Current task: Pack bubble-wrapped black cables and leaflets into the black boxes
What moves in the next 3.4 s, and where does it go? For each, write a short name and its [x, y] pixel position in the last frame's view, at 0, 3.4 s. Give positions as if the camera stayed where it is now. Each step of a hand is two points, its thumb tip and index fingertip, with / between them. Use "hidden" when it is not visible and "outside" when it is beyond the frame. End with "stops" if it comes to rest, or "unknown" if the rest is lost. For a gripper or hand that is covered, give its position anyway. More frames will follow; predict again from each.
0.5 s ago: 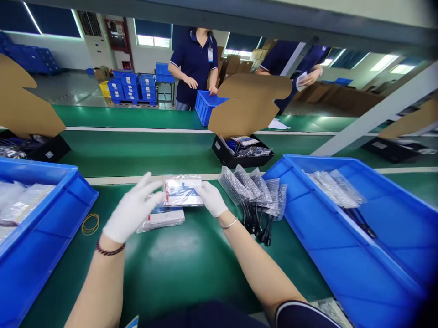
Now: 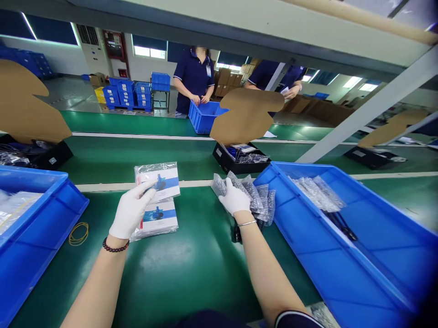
bagged leaflet: [158, 180] [132, 172]
bubble-wrapped black cable: [222, 190] [197, 172]
left hand: [156, 188]/[157, 181] [117, 176]/[115, 171]
right hand: [220, 194]/[228, 180] [185, 179]/[185, 175]

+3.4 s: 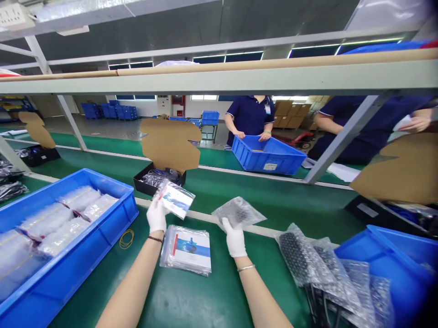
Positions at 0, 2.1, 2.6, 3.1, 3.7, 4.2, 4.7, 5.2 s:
bagged leaflet: [176, 199] hidden outside stops
bagged leaflet: [188, 248] [188, 248] [188, 248] [188, 248] [198, 251] [208, 241] [192, 218] [211, 237]
bubble-wrapped black cable: [238, 214] [182, 176] [190, 182] [198, 188] [210, 192] [210, 192] hidden hidden
bubble-wrapped black cable: hidden hidden hidden hidden [290, 260] [290, 260] [292, 253] [293, 232]
black box with open cardboard lid: [159, 181] [201, 197] [215, 196] [258, 207] stops
left hand: [163, 199]/[162, 194] [180, 192]/[181, 186] [192, 194]/[191, 188] [174, 195]/[175, 186] [184, 218]/[187, 211] [198, 232]/[203, 228] [186, 218]/[191, 215] [204, 228]/[210, 228]
right hand: [224, 218]/[225, 214] [188, 173]/[189, 175] [192, 190]/[195, 188] [197, 201]/[204, 196] [217, 241]/[214, 238] [229, 234]/[226, 239] [292, 261]/[298, 252] [306, 240]/[298, 222]

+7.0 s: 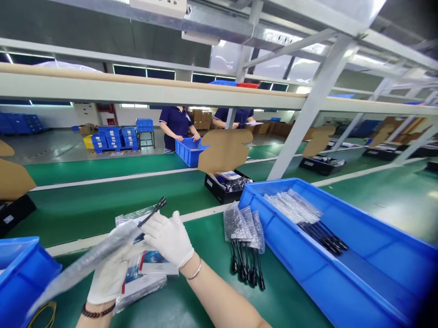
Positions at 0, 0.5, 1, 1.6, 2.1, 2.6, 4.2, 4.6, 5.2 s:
bagged leaflet: hidden hidden hidden [134, 225] [137, 219] [146, 218] hidden [112, 187] [112, 187]
bubble-wrapped black cable: [99, 255] [139, 265] [136, 240] [173, 212] [172, 214] [179, 212] [183, 205] [183, 204] [179, 204]
black box with open cardboard lid: [14, 215] [14, 215] [14, 215] [14, 215] [14, 215] [14, 215] [14, 215] [79, 203] [112, 197]
right hand: [172, 211]/[155, 218] [151, 251]/[150, 232] [140, 258]/[141, 235] [163, 229]/[158, 215] [162, 230]/[157, 215] [165, 230]/[158, 217] [173, 215]/[177, 211] [179, 208]/[178, 209] [176, 209]/[176, 209]

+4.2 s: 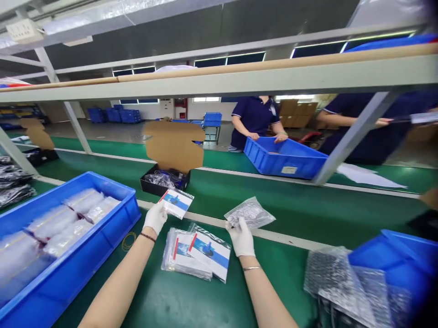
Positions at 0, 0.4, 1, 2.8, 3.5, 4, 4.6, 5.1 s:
bagged leaflet: [209, 252] [209, 252] [209, 252] [209, 252] [209, 253] [219, 253] [215, 230] [214, 236]
bubble-wrapped black cable: [250, 215] [250, 213] [244, 211] [199, 182] [212, 190] hidden hidden hidden
bubble-wrapped black cable: hidden hidden hidden hidden [320, 272] [320, 272] [325, 270] [312, 258]
black box with open cardboard lid: [165, 182] [173, 184] [184, 186] [216, 191] [264, 207] stops
right hand: [233, 220]/[237, 217] [241, 215]/[238, 215] [237, 215]/[236, 215] [195, 192]/[198, 189] [220, 249]/[223, 239] [216, 253]/[217, 248] [333, 293]/[322, 277] [313, 256]/[305, 253]

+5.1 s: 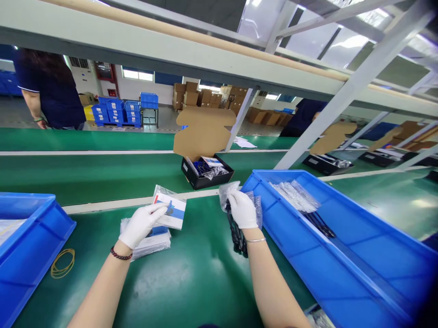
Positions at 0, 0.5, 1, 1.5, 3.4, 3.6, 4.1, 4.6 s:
bagged leaflet: [169, 209] [170, 219] [174, 216] [159, 181] [159, 182] [153, 182] [161, 182] [140, 174]
bubble-wrapped black cable: [229, 196] [156, 195] [159, 194] [142, 184] [158, 205] [181, 184] [187, 179] [188, 183]
left hand: [167, 208]/[170, 207] [161, 201]/[166, 196] [163, 201]/[167, 197] [144, 192]/[146, 188] [149, 199]/[152, 194] [144, 200]/[149, 193] [152, 195]/[150, 194] [129, 188]/[130, 189]
right hand: [229, 195]/[225, 195] [166, 199]/[168, 192] [167, 200]/[169, 193] [155, 206]/[157, 201] [158, 206]/[156, 195] [169, 197]/[165, 184] [175, 191]/[172, 177] [183, 187]/[180, 182]

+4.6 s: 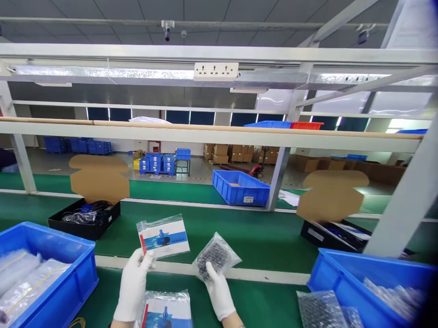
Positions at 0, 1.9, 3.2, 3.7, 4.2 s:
bagged leaflet: [164, 237] [130, 215] stops
bubble-wrapped black cable: [216, 256] [216, 251] [160, 221] [142, 218] hidden
black box with open cardboard lid: [86, 218] [123, 220] [146, 233] [156, 232] [166, 232]
left hand: [152, 249]/[153, 249] [134, 203]/[133, 205] [145, 246]/[137, 234] [150, 244]/[150, 242] [164, 250]/[162, 239]
right hand: [211, 259]/[207, 251] [210, 255]/[207, 253] [164, 225]/[164, 219] [138, 227]/[142, 222] unknown

